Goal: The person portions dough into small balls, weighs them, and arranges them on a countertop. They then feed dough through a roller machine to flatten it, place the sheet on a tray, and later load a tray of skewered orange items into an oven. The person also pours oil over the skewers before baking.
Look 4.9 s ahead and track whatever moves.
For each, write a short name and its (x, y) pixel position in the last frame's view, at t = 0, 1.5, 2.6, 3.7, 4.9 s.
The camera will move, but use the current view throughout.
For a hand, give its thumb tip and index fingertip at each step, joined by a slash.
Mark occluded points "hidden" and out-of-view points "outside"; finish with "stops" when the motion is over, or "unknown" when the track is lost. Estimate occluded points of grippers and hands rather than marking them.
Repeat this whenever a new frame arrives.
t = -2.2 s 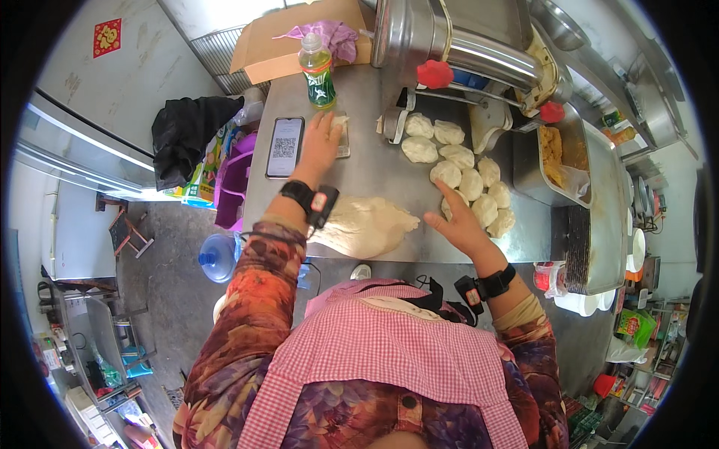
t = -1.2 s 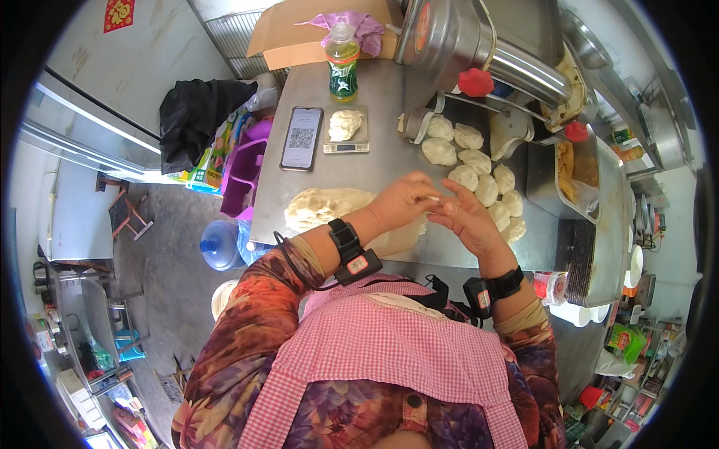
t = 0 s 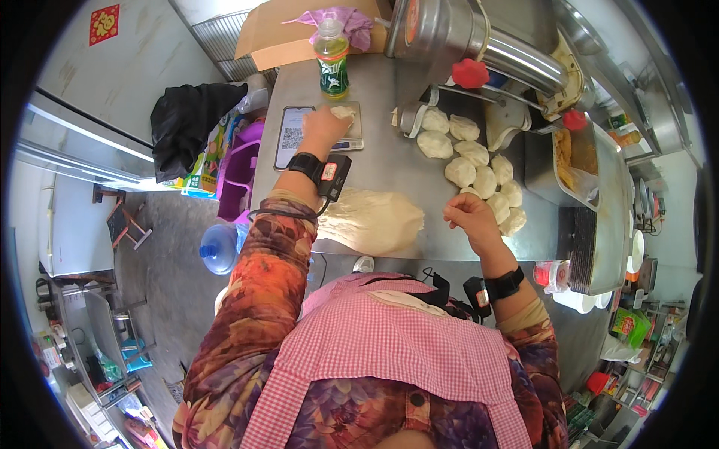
small dough ball: (343, 117) (435, 173) hidden (492, 236) (492, 236)
small dough ball: hidden hidden (407, 204) (424, 236) (346, 124)
left hand: (348, 120)/(331, 108) (435, 188)/(441, 167) (405, 220)/(404, 195) (410, 230)/(410, 219) (394, 186)/(396, 149)
right hand: (445, 210)/(447, 207) (530, 236)/(530, 216) (467, 232)/(465, 212) (417, 244)/(417, 228) (408, 221)/(411, 207)

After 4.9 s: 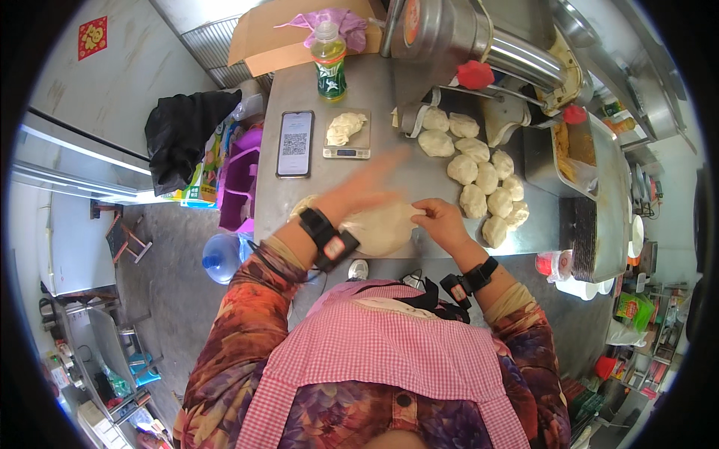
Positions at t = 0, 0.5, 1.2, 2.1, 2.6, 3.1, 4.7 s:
large dough log: (362, 223) (363, 221) (363, 221) (363, 221) (363, 221) (363, 221) (343, 216)
small dough ball: (346, 127) (346, 127) (346, 127) (360, 125) (426, 198) (431, 166) (436, 171)
left hand: (399, 188)/(399, 150) (420, 211)/(429, 188) (339, 104)/(327, 95) (361, 138)/(353, 118) (417, 189)/(429, 177) (432, 205)/(438, 170) (404, 224)/(401, 212)
right hand: (414, 221)/(415, 207) (436, 204)/(433, 194) (447, 203)/(443, 185) (448, 213)/(452, 189) (423, 214)/(425, 176) (485, 201)/(488, 170) (411, 235)/(410, 212)

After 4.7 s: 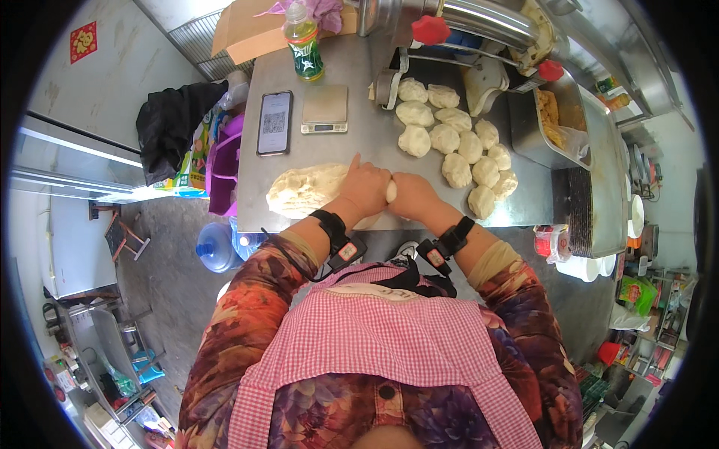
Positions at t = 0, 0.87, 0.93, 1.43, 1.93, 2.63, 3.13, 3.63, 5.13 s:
large dough log: (320, 189) (350, 191) (350, 191) (323, 188) (343, 196) (342, 196) (319, 189) (319, 189) (313, 189)
small dough ball: (390, 193) (379, 135) (368, 122) (323, 101) (323, 101) (354, 140) (367, 160) (393, 145) (387, 128)
left hand: (386, 197)/(383, 185) (391, 128)/(393, 130) (363, 107)/(362, 107) (388, 196)/(388, 165) (369, 145)/(365, 121) (351, 129)/(355, 122) (367, 159)/(372, 140) (394, 159)/(396, 136) (379, 193)/(373, 178)
right hand: (393, 207)/(392, 184) (395, 172)/(413, 131) (403, 174)/(417, 135) (387, 189)/(387, 179) (416, 177)/(418, 172) (382, 184)/(385, 180) (410, 158)/(409, 142) (435, 159)/(437, 145) (379, 199)/(383, 164)

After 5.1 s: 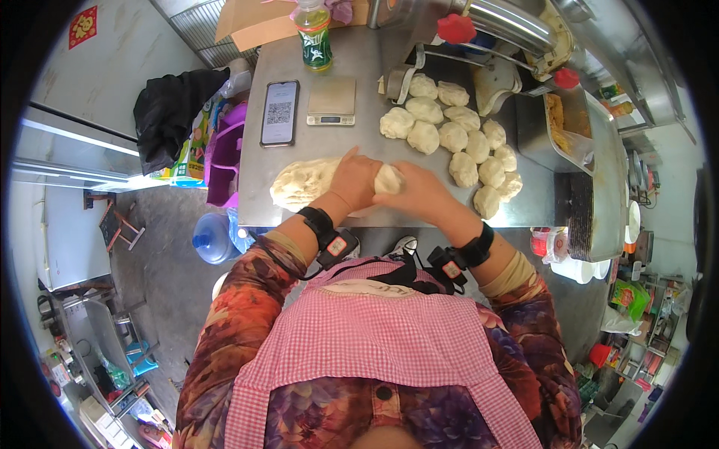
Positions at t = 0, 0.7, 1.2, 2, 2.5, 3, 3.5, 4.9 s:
large dough log: (319, 183) (318, 179) (352, 185) (320, 182) (345, 186) (319, 181) (339, 186) (339, 186)
small dough ball: (389, 180) (402, 197) (363, 111) (326, 93) (326, 93) (326, 93) (326, 93) (434, 174)
left hand: (385, 189)/(380, 174) (387, 181)/(388, 162) (357, 96)/(358, 97) (379, 183)/(387, 168) (359, 106)/(360, 101) (383, 191)/(385, 153) (372, 144)/(365, 119) (431, 203)/(438, 166)
right hand: (387, 195)/(391, 160) (410, 214)/(384, 187) (407, 174)/(424, 134) (388, 182)/(390, 180) (414, 164)/(411, 143) (381, 179)/(383, 170) (420, 166)/(418, 164) (497, 172)/(492, 152)

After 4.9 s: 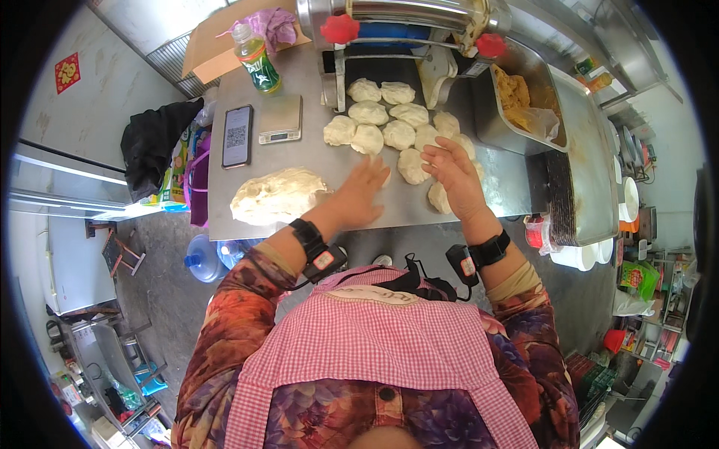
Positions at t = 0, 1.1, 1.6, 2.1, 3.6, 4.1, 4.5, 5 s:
small dough ball: hidden (340, 196) (353, 197) (355, 220) (273, 112) stops
left hand: (382, 203)/(385, 166) (344, 207)/(331, 189) (345, 206)/(338, 188) (345, 197)/(339, 191) (335, 198)/(341, 177) (304, 130)/(305, 115) (311, 162)/(307, 120) (333, 198)/(337, 173)
right hand: (437, 161)/(434, 142) (352, 188)/(351, 182) (351, 215)/(348, 185) (343, 231)/(333, 220) (334, 194)/(339, 191) (336, 176)/(334, 147) (342, 195)/(341, 171) (329, 194)/(331, 190)

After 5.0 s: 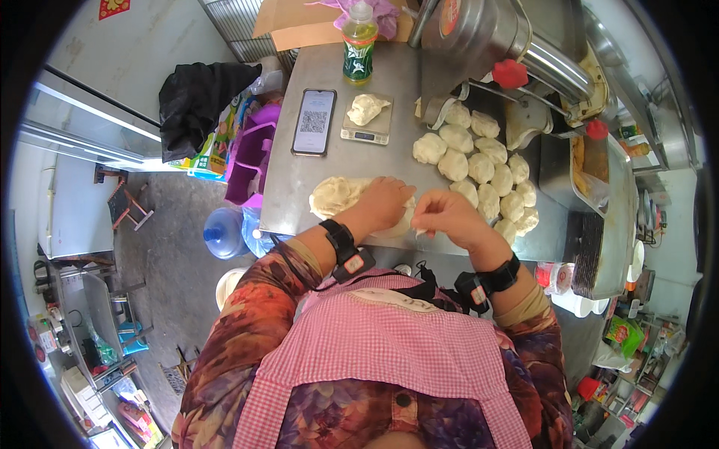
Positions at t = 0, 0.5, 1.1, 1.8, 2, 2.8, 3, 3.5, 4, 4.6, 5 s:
large dough log: (348, 199) (367, 210) (367, 210) (367, 210) (367, 210) (367, 210) (368, 211) (350, 210) (342, 200) (341, 197) (367, 209)
small dough ball: (366, 109) (373, 107) (435, 188) (422, 177) (420, 166) (482, 231) stops
small dough ball: hidden hidden hidden hidden hidden hidden hidden (400, 214) (406, 216) (414, 243) (424, 181)
left hand: (404, 213)/(413, 188) (367, 109)/(353, 92) (436, 176)/(440, 161) (422, 214)/(435, 184) (419, 194)/(434, 173) (412, 235)/(421, 176) (395, 222)/(397, 182) (405, 226)/(402, 203) (398, 217)/(395, 204) (400, 212)/(401, 196) (415, 151)/(427, 160)
right hand: (419, 216)/(421, 212) (470, 205)/(465, 192) (440, 206)/(442, 183) (497, 227)/(498, 218) (511, 231)/(512, 224) (513, 235)/(511, 229) (481, 231)/(479, 226) (398, 211)/(408, 191) (406, 229)/(407, 198) (413, 262)/(394, 238) (417, 196)/(439, 156)

